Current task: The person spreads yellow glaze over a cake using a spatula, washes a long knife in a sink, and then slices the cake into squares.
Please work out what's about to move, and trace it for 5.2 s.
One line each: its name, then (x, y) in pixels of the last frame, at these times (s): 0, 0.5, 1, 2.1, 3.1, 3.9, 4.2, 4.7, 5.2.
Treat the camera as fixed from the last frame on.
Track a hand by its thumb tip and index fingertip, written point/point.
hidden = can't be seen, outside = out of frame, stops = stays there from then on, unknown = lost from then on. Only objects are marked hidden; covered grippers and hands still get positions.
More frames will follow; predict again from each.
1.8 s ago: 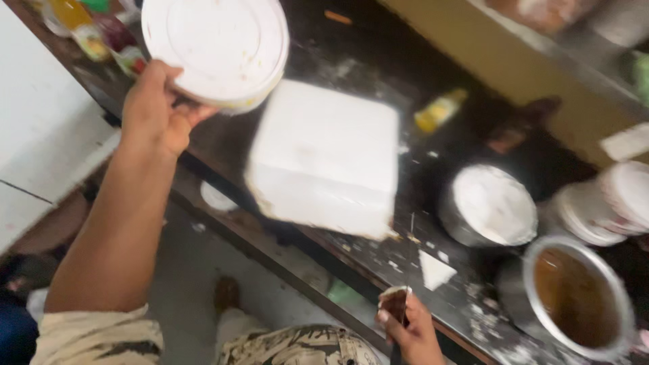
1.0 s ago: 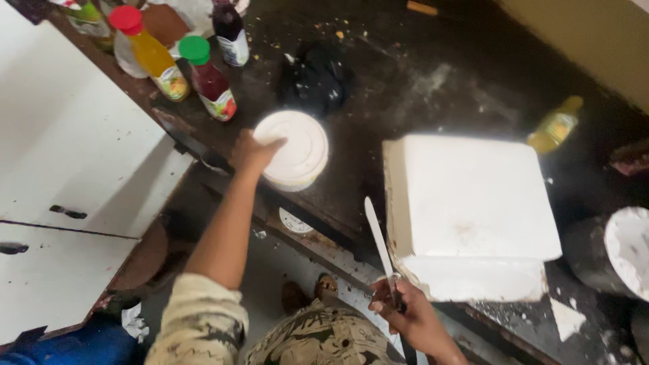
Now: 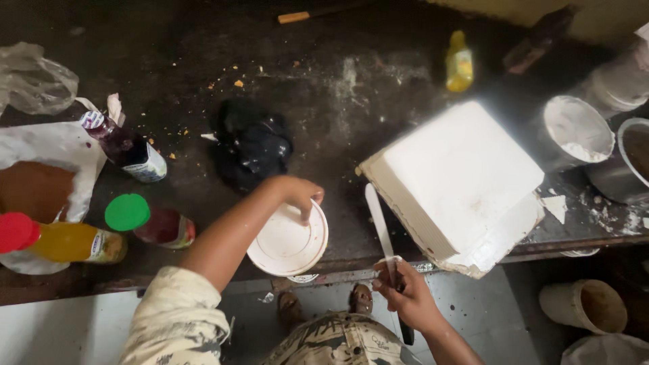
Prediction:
white plastic tub of yellow glaze: (290, 248) (297, 231) (297, 231) (376, 138) (426, 102) (370, 75) (301, 123) (242, 223) (239, 217)
round white plastic lid: (287, 235) (288, 243) (224, 163) (241, 161) stops
metal icing spatula with dark handle: (387, 251) (414, 244) (407, 227) (503, 208) (494, 150) (463, 180) (499, 193) (516, 201) (465, 208)
square frosted cake on a white board: (458, 187) (458, 187) (458, 187) (458, 187) (458, 187) (458, 187) (458, 187) (458, 187) (444, 184)
left hand: (301, 222)/(314, 207) (298, 242)/(307, 207) (248, 195)/(226, 170) (342, 144)/(332, 107) (396, 96)/(398, 74) (332, 75)/(314, 75) (265, 147)/(254, 144) (224, 247)/(207, 239) (334, 198)/(374, 208)
right hand: (374, 284)/(376, 270) (399, 273)/(399, 259) (390, 252)/(390, 238) (509, 236)/(516, 195) (511, 172)/(497, 149) (481, 210)/(477, 205) (501, 223)/(498, 180) (522, 219)/(507, 214) (482, 240)/(488, 232)

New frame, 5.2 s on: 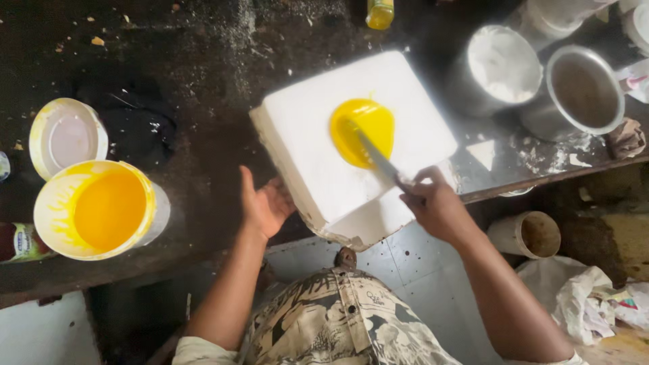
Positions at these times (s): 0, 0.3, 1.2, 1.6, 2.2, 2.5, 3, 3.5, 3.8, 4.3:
metal icing spatula with dark handle: (385, 165) (419, 157) (401, 179) (435, 172) (389, 156) (363, 177) (393, 178) (415, 190) (387, 201) (401, 176)
square frosted cake on a white board: (357, 142) (356, 141) (373, 121) (369, 126) (362, 127) (353, 129) (349, 129) (371, 140) (377, 141) (372, 136)
left hand: (241, 168)/(292, 174) (244, 182)/(301, 184) (262, 178)/(306, 178) (271, 190)/(321, 196) (263, 191)/(311, 182) (268, 191)/(317, 187) (274, 191)/(317, 189) (237, 198)/(289, 193) (247, 200)/(301, 194) (251, 205)/(309, 206)
right hand: (403, 198)/(409, 189) (427, 192)/(430, 186) (421, 218)/(423, 208) (447, 212)/(448, 200) (405, 193)/(406, 184) (384, 215)/(383, 207) (407, 218)/(408, 215) (428, 230)/(430, 221) (413, 243)/(409, 234) (430, 217)/(428, 217)

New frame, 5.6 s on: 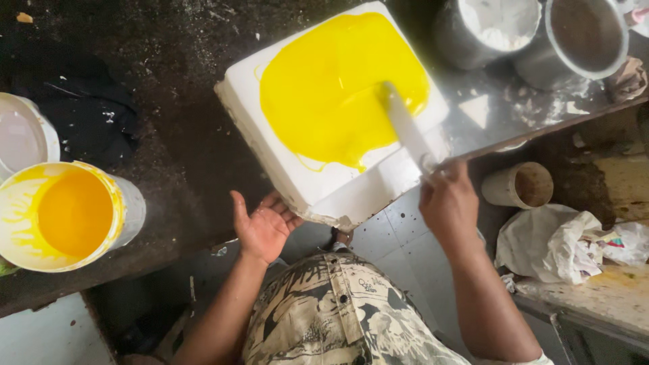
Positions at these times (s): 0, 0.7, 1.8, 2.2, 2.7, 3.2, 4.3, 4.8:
metal icing spatula with dark handle: (412, 137) (437, 113) (398, 146) (396, 166) (429, 146) (375, 162) (402, 149) (422, 126)
square frosted cake on a white board: (337, 109) (332, 114) (340, 105) (343, 92) (334, 96) (336, 95) (333, 87) (326, 91)
left hand: (230, 194)/(284, 190) (226, 199)/(272, 186) (324, 226)/(341, 205) (247, 204)/(271, 191) (271, 209)/(301, 197) (289, 210)/(319, 201) (258, 183)/(280, 176) (233, 189)/(258, 185)
right hand: (426, 180)/(423, 169) (452, 152)/(455, 147) (413, 192)/(414, 193) (412, 216)/(410, 210) (440, 188)/(443, 171) (397, 205)/(397, 192) (421, 196)/(422, 184) (434, 171)/(432, 154)

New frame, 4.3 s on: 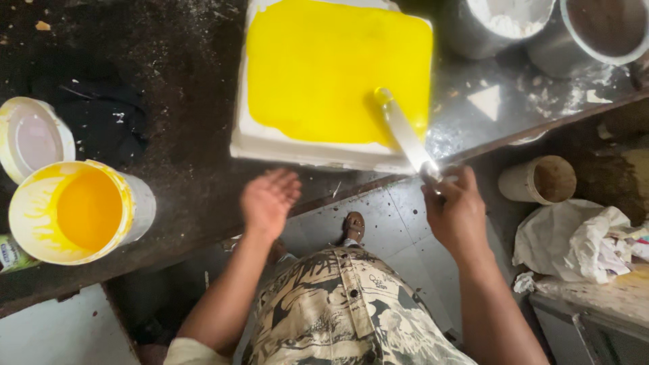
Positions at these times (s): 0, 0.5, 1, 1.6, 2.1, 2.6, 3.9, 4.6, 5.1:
metal icing spatula with dark handle: (408, 140) (428, 116) (371, 125) (334, 165) (381, 133) (412, 144) (375, 169) (441, 136) (373, 137)
square frosted cake on a white board: (337, 79) (330, 83) (325, 86) (325, 87) (318, 89) (321, 88) (324, 108) (335, 108) (338, 102)
left hand: (263, 176)/(285, 169) (238, 183)/(263, 178) (261, 190)/(290, 189) (289, 197)/(316, 198) (324, 208)/(344, 202) (223, 186)/(242, 182) (293, 217)/(301, 219) (231, 185)/(260, 183) (279, 199)/(295, 201)
right hand: (427, 187)/(428, 175) (440, 162)/(438, 144) (393, 167)/(398, 161) (363, 207)/(361, 198) (399, 178)/(396, 175) (426, 192)/(428, 178) (400, 215)/(397, 207) (452, 181)/(454, 165) (395, 179)/(396, 171)

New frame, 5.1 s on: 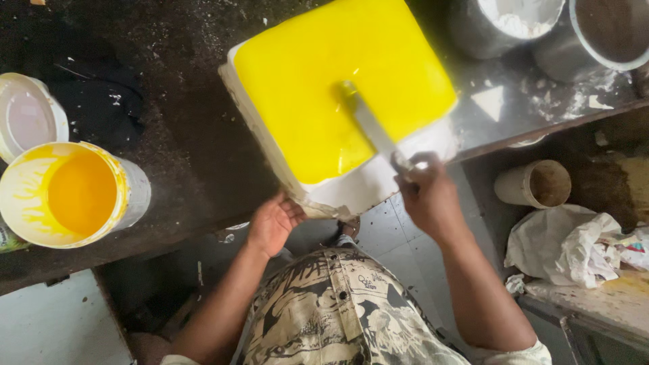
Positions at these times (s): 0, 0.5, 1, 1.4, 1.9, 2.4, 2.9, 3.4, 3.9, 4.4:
metal icing spatula with dark handle: (377, 134) (347, 175) (384, 150) (429, 141) (382, 144) (422, 124) (437, 130) (445, 127) (396, 129) (368, 122)
square frosted cake on a white board: (343, 97) (347, 99) (339, 95) (352, 85) (347, 89) (341, 87) (341, 80) (334, 81) stops
left hand: (280, 193)/(296, 196) (311, 201)/(328, 205) (335, 204)/(348, 210) (282, 188)/(300, 186) (307, 199)/(317, 193) (338, 201)/(343, 200) (222, 160)/(250, 156) (261, 179)/(271, 174) (271, 186)/(278, 181) (286, 188)/(295, 188)
right hand: (398, 177)/(399, 169) (378, 219)/(375, 208) (406, 202)/(403, 196) (440, 191)/(442, 177) (405, 191)/(407, 183) (437, 177)/(435, 173) (446, 178)/(448, 157) (452, 175)/(456, 156) (412, 170)/(414, 166) (397, 166)/(396, 166)

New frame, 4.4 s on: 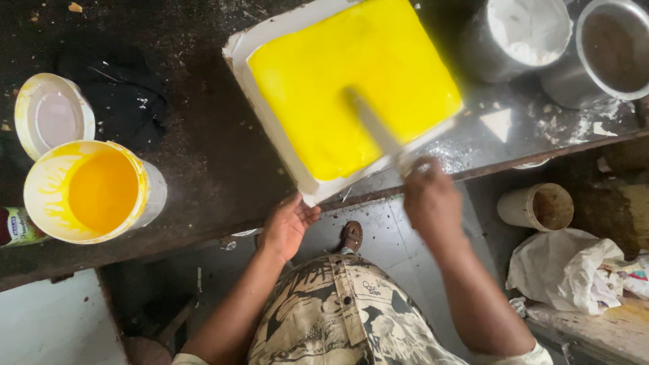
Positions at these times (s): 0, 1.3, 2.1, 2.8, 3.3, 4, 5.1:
metal icing spatula with dark handle: (381, 134) (414, 132) (448, 160) (456, 139) (381, 178) (409, 164) (419, 145)
square frosted cake on a white board: (348, 91) (339, 99) (338, 112) (335, 111) (337, 116) (343, 115) (352, 115)
left hand: (296, 195)/(305, 195) (342, 216)/(349, 212) (271, 200)/(283, 189) (276, 205)/(290, 197) (289, 214)/(302, 208) (320, 222)/(332, 224) (280, 197)/(291, 191)
right hand: (408, 179)/(407, 179) (428, 179)/(428, 164) (456, 205)/(459, 201) (466, 185)/(467, 171) (407, 224)/(402, 212) (430, 211)/(428, 202) (432, 191)/(434, 181)

